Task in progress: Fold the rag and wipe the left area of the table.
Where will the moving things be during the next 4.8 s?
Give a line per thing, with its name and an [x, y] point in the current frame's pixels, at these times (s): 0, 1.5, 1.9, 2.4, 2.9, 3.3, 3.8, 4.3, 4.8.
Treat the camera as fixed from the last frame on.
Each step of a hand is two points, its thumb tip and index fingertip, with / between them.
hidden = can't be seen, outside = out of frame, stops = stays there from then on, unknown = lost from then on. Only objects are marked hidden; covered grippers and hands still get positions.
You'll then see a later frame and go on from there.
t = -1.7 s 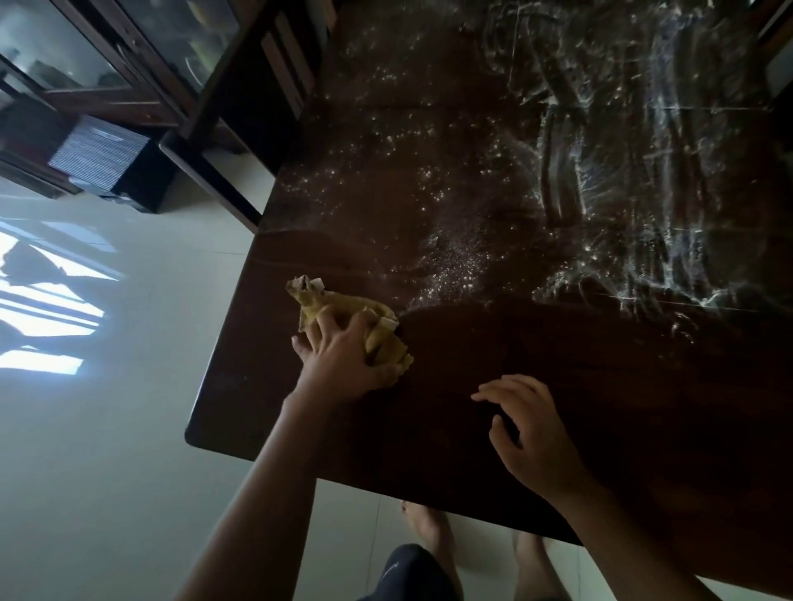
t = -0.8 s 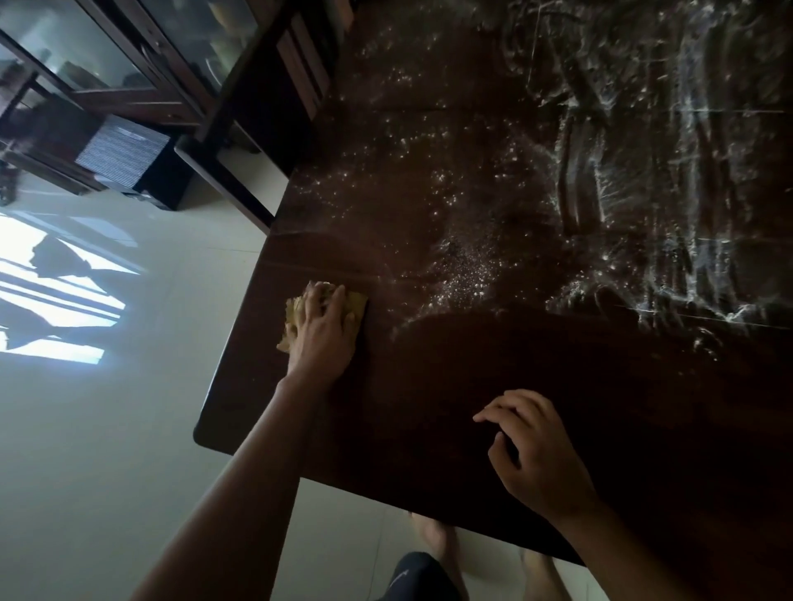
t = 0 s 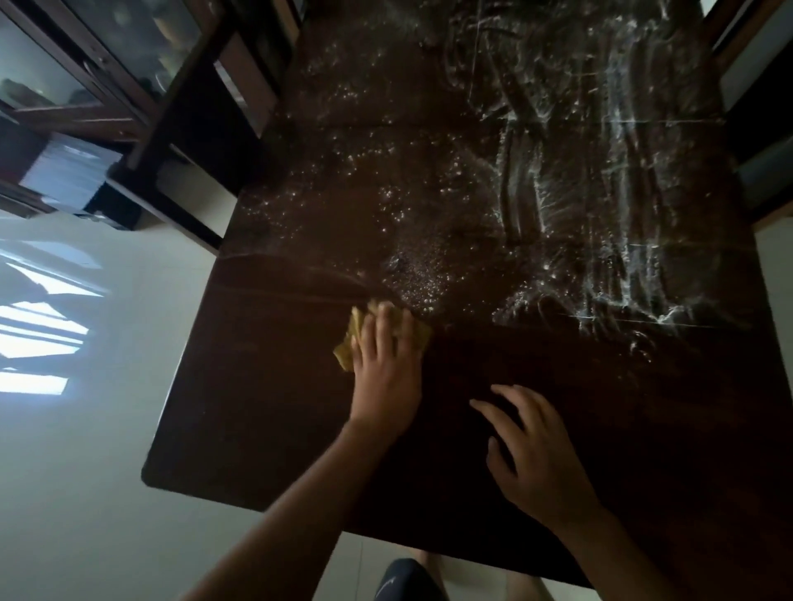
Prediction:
yellow rag: [380, 336] [475, 344] [469, 283] [576, 274] [575, 365] [588, 243] [523, 283] [665, 320] [668, 241]
left hand: [414, 351]/[401, 312] [495, 354]/[480, 309] [488, 284]/[483, 261] [598, 280]/[598, 245] [596, 387]/[601, 341] [602, 252]/[607, 219] [535, 301]/[547, 266] [638, 343]/[694, 303] [634, 262]/[691, 240]
right hand: [492, 438]/[477, 402] [666, 461]/[638, 419] [701, 442]/[676, 401] [693, 441]/[674, 402] [701, 442]/[678, 404] [710, 437]/[691, 402] [705, 435]/[691, 390] [706, 427]/[700, 378] [718, 427]/[703, 377]

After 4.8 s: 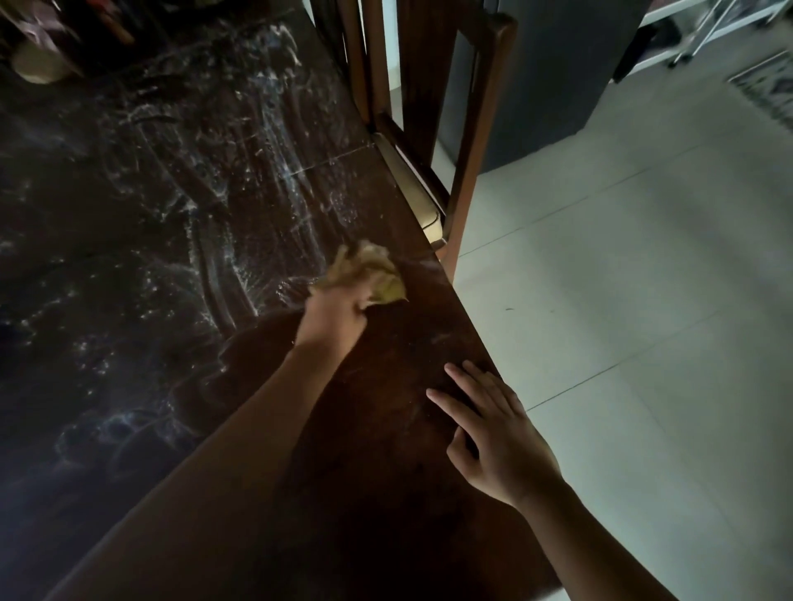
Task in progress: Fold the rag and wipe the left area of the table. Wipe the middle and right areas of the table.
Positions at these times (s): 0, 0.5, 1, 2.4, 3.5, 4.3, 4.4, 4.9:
yellow rag: [362, 276] [392, 292] [352, 341] [248, 457] [184, 425] outside [8, 551] [1, 545]
left hand: [347, 307]/[378, 267] [395, 309]/[405, 275] [338, 376]/[367, 338] [266, 490]/[250, 424] outside outside outside outside
right hand: [456, 431]/[433, 389] [454, 430]/[434, 394] [460, 446]/[434, 419] [302, 496]/[288, 435] [182, 454]/[179, 410] outside [22, 575]/outside [11, 572]/outside

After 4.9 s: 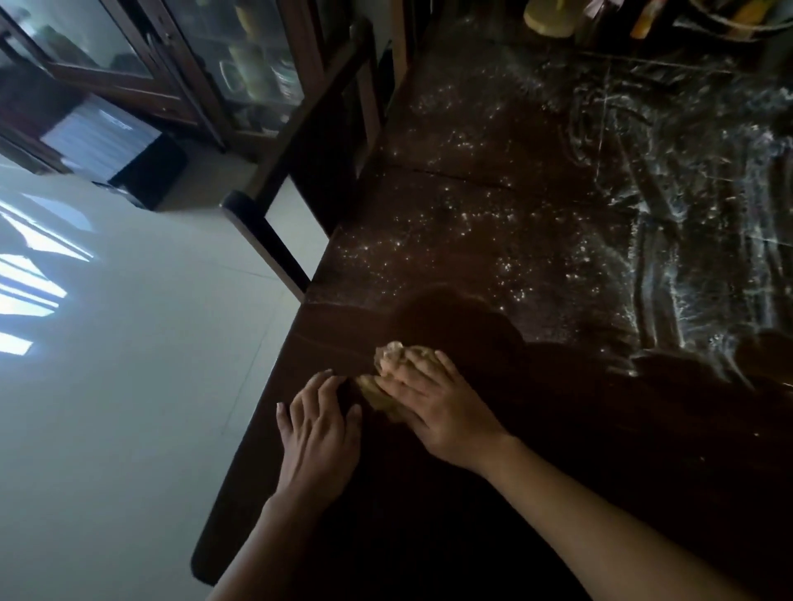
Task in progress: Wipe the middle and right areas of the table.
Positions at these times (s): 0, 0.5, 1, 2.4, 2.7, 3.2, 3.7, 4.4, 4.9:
yellow rag: [399, 378] [345, 300] [360, 222] [385, 350] [347, 291] [369, 342] [390, 490] [411, 388] [570, 422]
left hand: [360, 403]/[343, 369] [322, 369]/[305, 326] [324, 370]/[307, 331] [302, 384]/[286, 335] [297, 382]/[284, 334] [270, 433]/[283, 394] [263, 506]/[258, 459] [338, 481]/[309, 441] [450, 400]/[426, 362]
right hand: [401, 405]/[379, 375] [349, 320]/[341, 291] [359, 232]/[366, 210] [413, 359]/[367, 344] [356, 310]/[336, 287] [363, 374]/[357, 330] [418, 501]/[373, 481] [428, 420]/[408, 384] [569, 458]/[547, 419]

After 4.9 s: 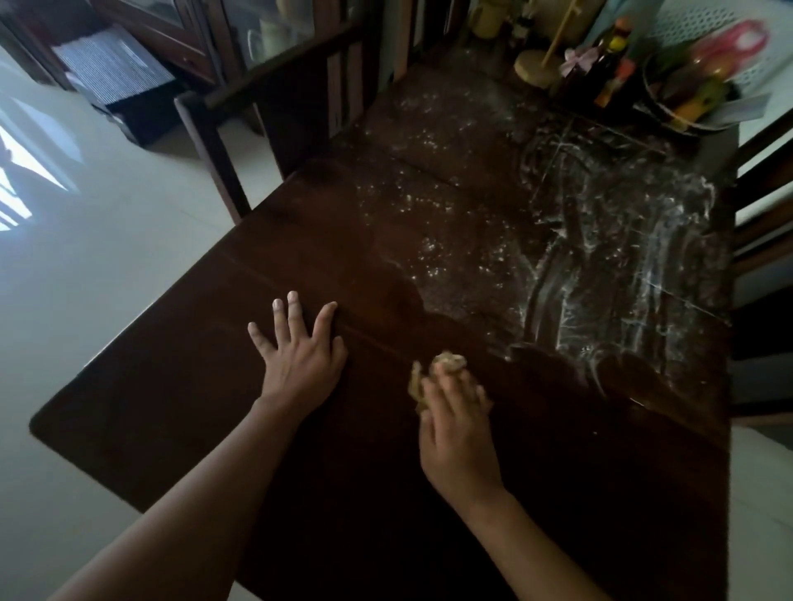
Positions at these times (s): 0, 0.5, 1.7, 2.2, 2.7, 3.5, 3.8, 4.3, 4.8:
yellow rag: [440, 382] [385, 255] [380, 273] [435, 298] [495, 333] [555, 402] [617, 361] [646, 354] [544, 349]
left hand: [340, 338]/[330, 301] [346, 333]/[332, 302] [340, 338]/[319, 308] [346, 335]/[330, 294] [347, 335]/[332, 296] [486, 374]/[468, 335] stops
right hand: [428, 411]/[423, 378] [389, 265]/[382, 237] [395, 286]/[374, 265] [447, 316]/[433, 286] [500, 353]/[492, 321] [563, 426]/[543, 394] [612, 378]/[608, 348] [640, 371]/[632, 345] [552, 364]/[532, 343]

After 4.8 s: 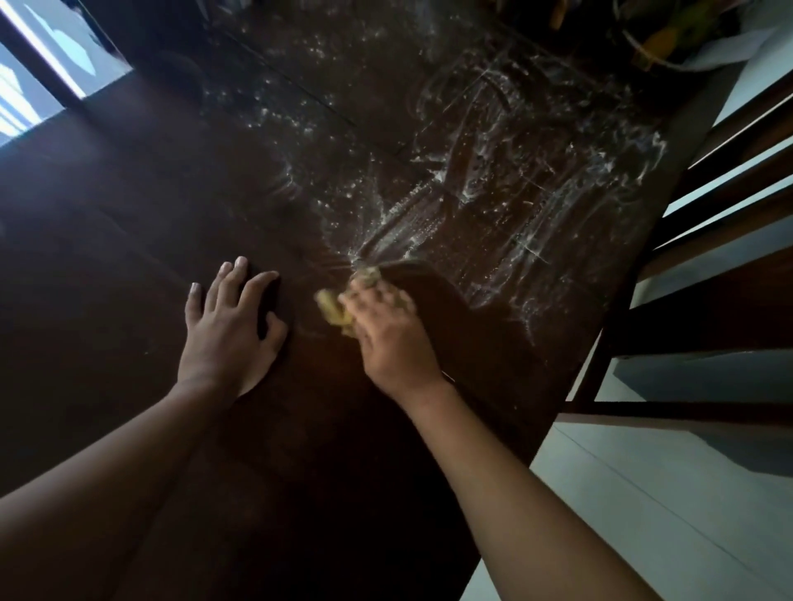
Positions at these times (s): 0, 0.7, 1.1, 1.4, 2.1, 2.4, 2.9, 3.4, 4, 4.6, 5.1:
yellow rag: [357, 302] [350, 337] [306, 310] [375, 293] [343, 270] [334, 359] [307, 348] [284, 273] [314, 276] [371, 291] [411, 289]
left hand: [272, 313]/[268, 273] [265, 312]/[267, 271] [264, 310]/[266, 268] [262, 309]/[264, 268] [256, 312]/[252, 265] [245, 315]/[245, 258] [239, 312]/[230, 258] [246, 309]/[239, 260] [248, 306]/[238, 260] [247, 307]/[240, 267] [245, 304]/[240, 266]
right hand: [359, 320]/[348, 294] [383, 349]/[335, 326] [314, 331]/[290, 298] [391, 317]/[384, 276] [341, 283]/[353, 251] [348, 373]/[318, 346] [328, 356]/[288, 337] [306, 282]/[268, 265] [337, 284]/[301, 265] [395, 298]/[361, 272] [428, 305]/[407, 273]

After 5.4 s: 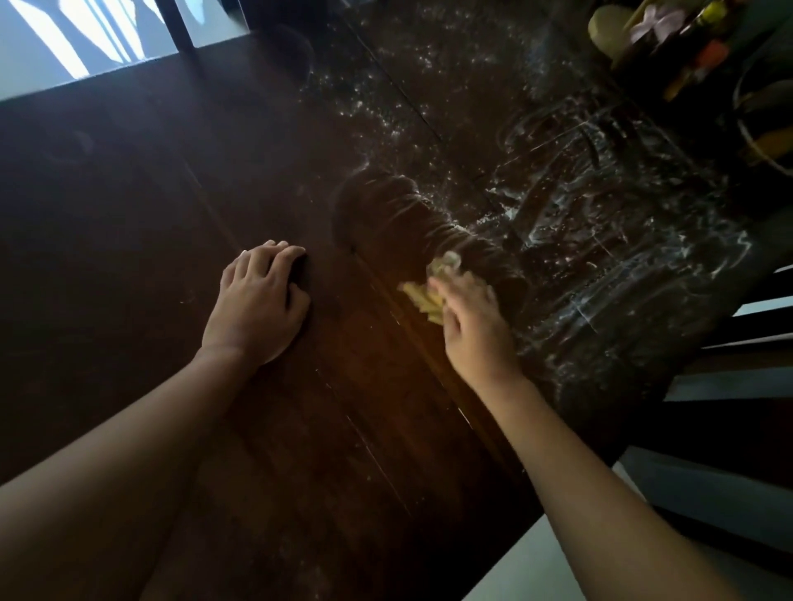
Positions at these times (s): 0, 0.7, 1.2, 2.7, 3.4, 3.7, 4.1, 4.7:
yellow rag: [440, 289] [531, 392] [494, 372] [201, 330] [174, 312] [299, 567] [337, 368] [409, 382]
left hand: [297, 284]/[299, 248] [320, 303]/[305, 265] [368, 334]/[343, 287] [87, 353]/[54, 317] [79, 355]/[63, 328] [77, 361]/[64, 337] [159, 410]/[141, 384] [211, 454]/[181, 425]
right hand: [446, 311]/[436, 280] [546, 407]/[533, 373] [511, 387]/[500, 348] [237, 336]/[177, 326] [210, 321]/[161, 303] [333, 546]/[297, 599] [364, 381]/[319, 360] [431, 397]/[399, 367]

